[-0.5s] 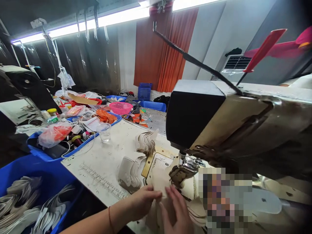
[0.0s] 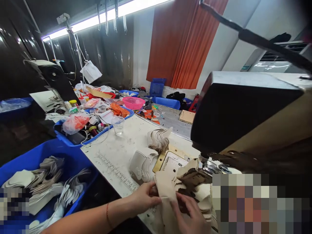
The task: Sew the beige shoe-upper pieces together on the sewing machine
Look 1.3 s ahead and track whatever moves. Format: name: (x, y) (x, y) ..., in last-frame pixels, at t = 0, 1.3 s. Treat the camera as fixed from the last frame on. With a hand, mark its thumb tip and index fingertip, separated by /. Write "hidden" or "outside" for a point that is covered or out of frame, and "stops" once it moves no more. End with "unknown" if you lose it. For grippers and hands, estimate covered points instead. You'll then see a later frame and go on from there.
left hand: (168, 204)/(168, 188) (153, 161)/(154, 159)

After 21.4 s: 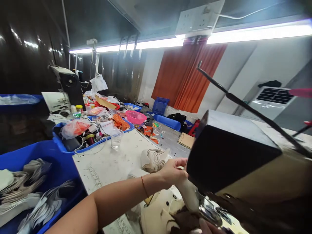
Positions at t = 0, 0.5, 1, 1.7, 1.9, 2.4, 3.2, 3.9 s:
beige shoe-upper assembly: (188, 194) (157, 222) outside (157, 221) (157, 218) (161, 227) (161, 215) (159, 225)
pale beige fabric panel: hidden hidden hidden (144, 172) (142, 203) (148, 216) (146, 214) (146, 219)
left hand: (187, 171)/(188, 162) (146, 151)/(143, 146) (167, 228)/(162, 200) (144, 185)/(140, 163) (151, 199)/(148, 183) (149, 201)/(153, 197) (147, 199)/(151, 195) (149, 202)/(152, 198)

